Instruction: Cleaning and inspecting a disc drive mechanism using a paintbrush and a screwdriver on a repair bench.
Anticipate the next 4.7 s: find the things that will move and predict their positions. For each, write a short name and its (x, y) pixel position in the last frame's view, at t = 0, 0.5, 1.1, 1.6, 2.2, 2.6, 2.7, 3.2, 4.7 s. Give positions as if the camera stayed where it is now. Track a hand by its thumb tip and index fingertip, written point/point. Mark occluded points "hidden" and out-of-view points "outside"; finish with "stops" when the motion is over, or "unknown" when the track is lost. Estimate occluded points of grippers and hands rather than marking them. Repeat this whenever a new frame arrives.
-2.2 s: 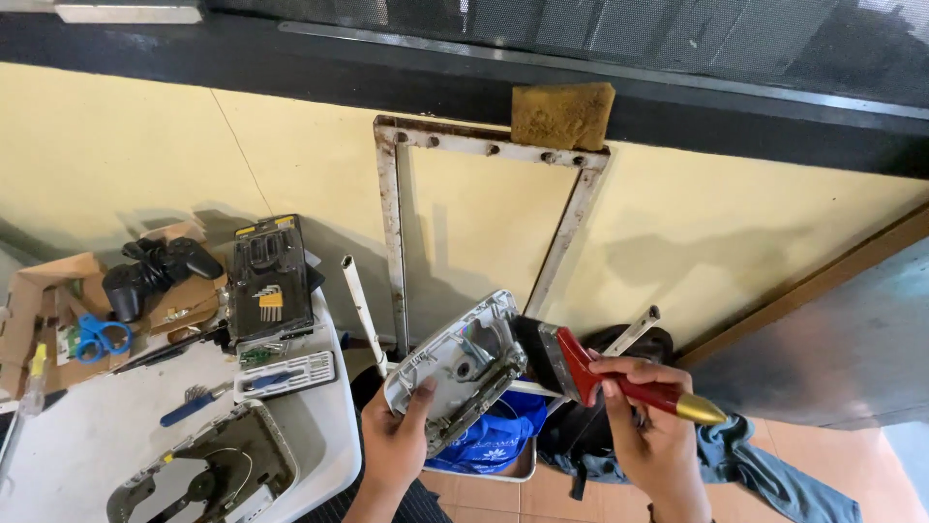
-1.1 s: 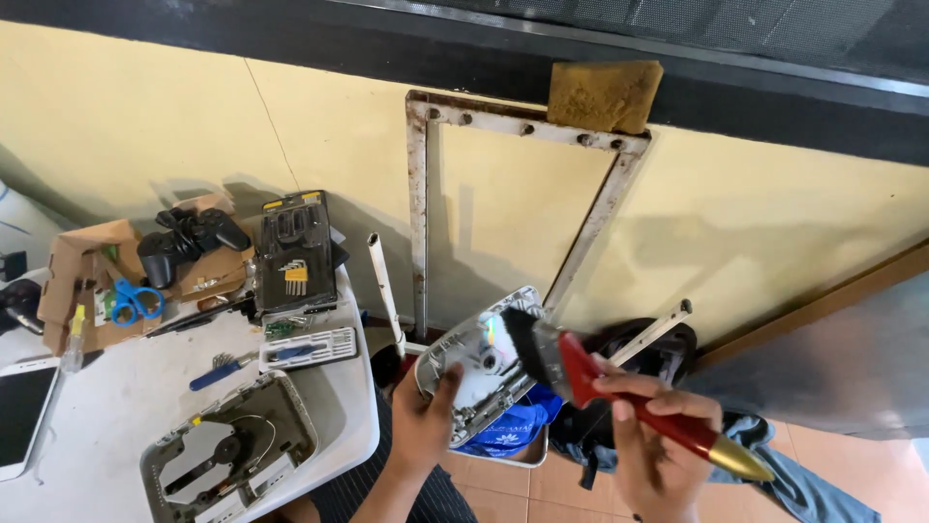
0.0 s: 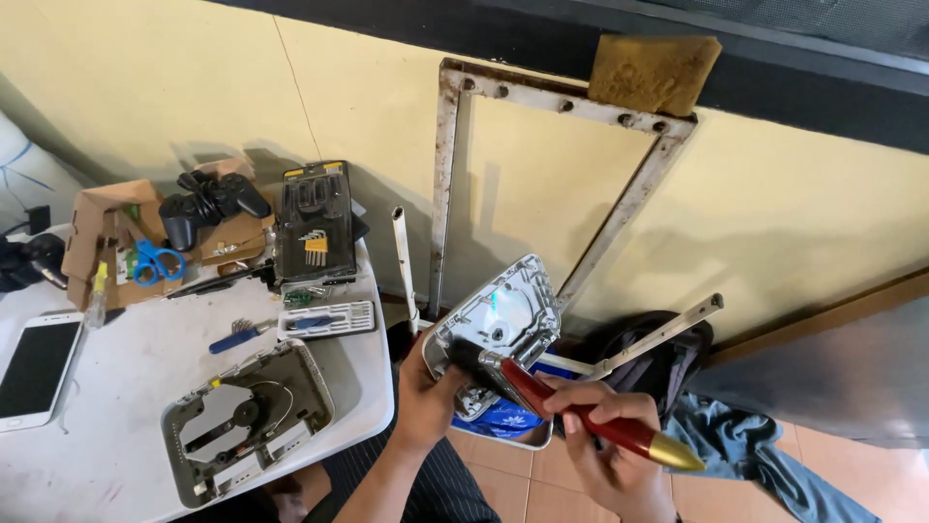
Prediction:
gray console top cover with disc: (493, 331) (492, 316) (479, 325) (492, 344) (480, 342) (482, 347) (485, 345) (482, 335) (491, 343)
red paintbrush with gold tip: (563, 404) (520, 418) (623, 392) (591, 413) stops
left hand: (468, 363)/(469, 331) (408, 330)/(457, 323) (392, 332)/(436, 312) (457, 357)/(446, 331) (433, 347)/(418, 314) (424, 346)/(411, 337) (426, 346)/(412, 336) (426, 346)/(403, 321) (430, 356)/(413, 324)
right hand: (573, 421)/(594, 417) (529, 438)/(545, 432) (629, 388)/(631, 380) (573, 348)/(573, 374) (568, 368)/(569, 366) (570, 367)/(574, 369) (571, 366)/(575, 368) (568, 365)/(568, 354) (571, 372)/(585, 369)

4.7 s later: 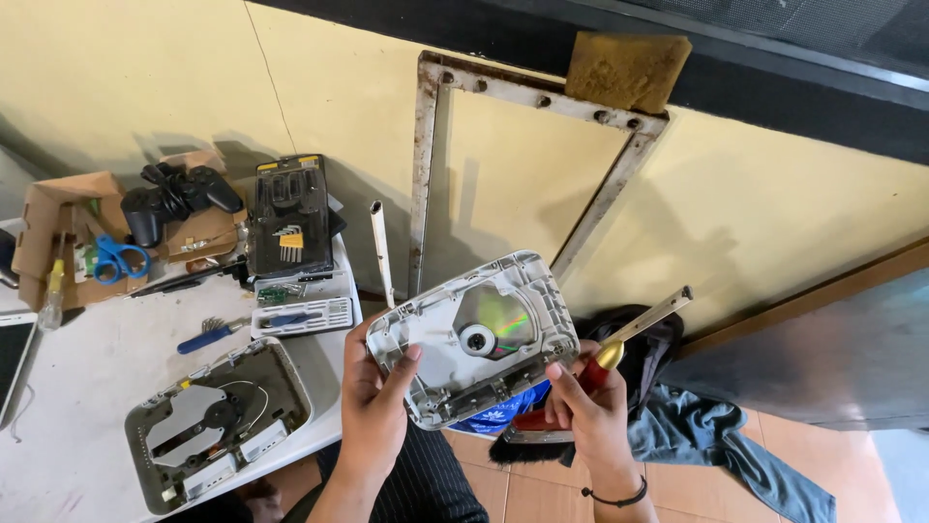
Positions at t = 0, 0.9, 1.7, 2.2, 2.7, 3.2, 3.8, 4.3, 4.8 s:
gray console top cover with disc: (473, 338) (511, 351) (491, 338) (480, 331) (463, 342) (493, 347) (469, 348) stops
red paintbrush with gold tip: (569, 401) (579, 444) (569, 434) (553, 430) (554, 418) (581, 402) (564, 405) stops
left hand: (413, 352)/(395, 320) (489, 400)/(497, 356) (456, 389)/(450, 341) (457, 397)/(444, 342) (468, 379)/(444, 344) (430, 372)/(398, 339) (411, 369)/(412, 364) stops
right hand: (553, 367)/(566, 364) (542, 405)/(568, 405) (525, 403)/(529, 399) (501, 413)/(492, 411) (514, 389)/(521, 378) (575, 356)/(574, 346) (554, 371)/(561, 344) (551, 371)/(563, 349) (545, 372)/(561, 346)

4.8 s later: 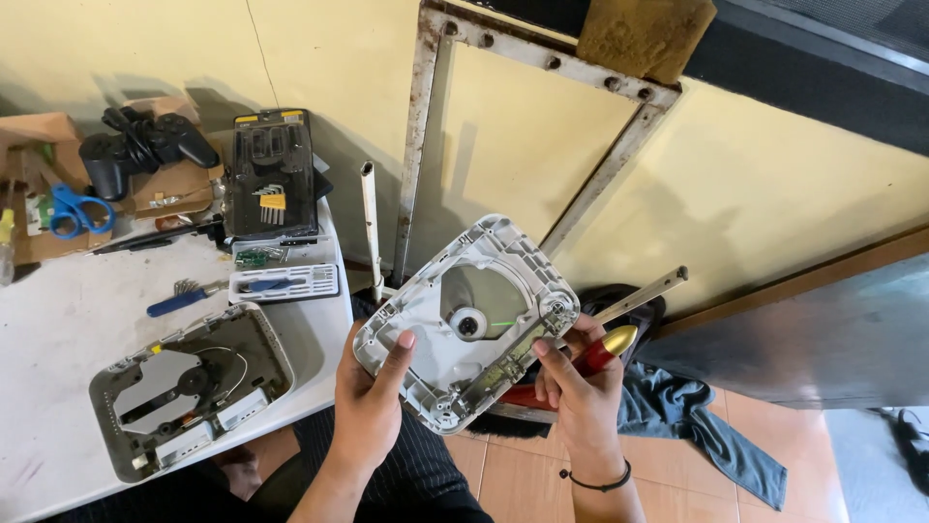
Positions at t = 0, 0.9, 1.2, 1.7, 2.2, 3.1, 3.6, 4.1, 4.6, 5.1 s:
gray console top cover with disc: (467, 323) (463, 322) (465, 330) (473, 337) (464, 327) (484, 338) (484, 335) (478, 328) (462, 325) (473, 336)
red paintbrush with gold tip: (559, 381) (553, 379) (556, 383) (558, 391) (555, 384) (552, 386) (555, 385) (534, 387) (541, 390) (566, 399)
left hand: (404, 339)/(405, 330) (401, 336)/(403, 328) (396, 332)/(402, 322) (405, 336)/(417, 329) (396, 346)/(391, 339) (427, 373)/(418, 354) (427, 366)/(417, 351) (423, 361)/(411, 343) (402, 346)/(395, 351) (391, 346)/(392, 334)
right hand: (541, 347)/(557, 321) (532, 343)/(551, 324) (546, 354)/(563, 323) (540, 365)/(562, 333) (541, 361)/(566, 334) (538, 357)/(562, 348) (540, 353)/(562, 339) (508, 359)/(538, 321) (542, 355)/(556, 302) (565, 384)/(570, 358)

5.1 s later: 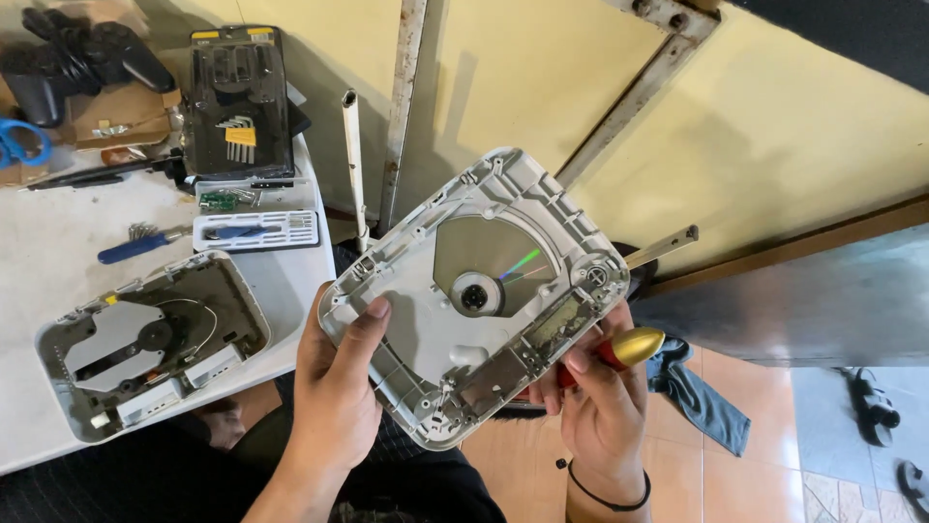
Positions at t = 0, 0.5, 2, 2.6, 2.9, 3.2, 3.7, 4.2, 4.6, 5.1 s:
gray console top cover with disc: (473, 298) (487, 307) (475, 309) (341, 321) (146, 384) (183, 385) (312, 287) (245, 306) (198, 341) (181, 339)
red paintbrush with gold tip: (573, 369) (605, 384) (626, 396) (458, 379) (346, 363) (355, 358) (414, 316) (360, 314) (324, 337) (304, 335)
gray console base with drive mechanism: (152, 344) (152, 344) (152, 344) (152, 344) (152, 344) (152, 344) (153, 345) (5, 400) outside outside
left hand: (379, 307)/(381, 294) (380, 311)/(386, 287) (364, 330)/(354, 332) (208, 357)/(232, 342) (16, 413)/(54, 404) outside/(67, 401) (71, 383)/(80, 405) outside outside outside
right hand: (574, 353)/(580, 325) (588, 379)/(600, 316) (578, 387)/(596, 356) (458, 350)/(469, 351) (303, 327)/(299, 296) (312, 330)/(313, 308) (390, 291)/(386, 265) (320, 288)/(320, 272) (272, 317)/(284, 305) (252, 320)/(276, 320)

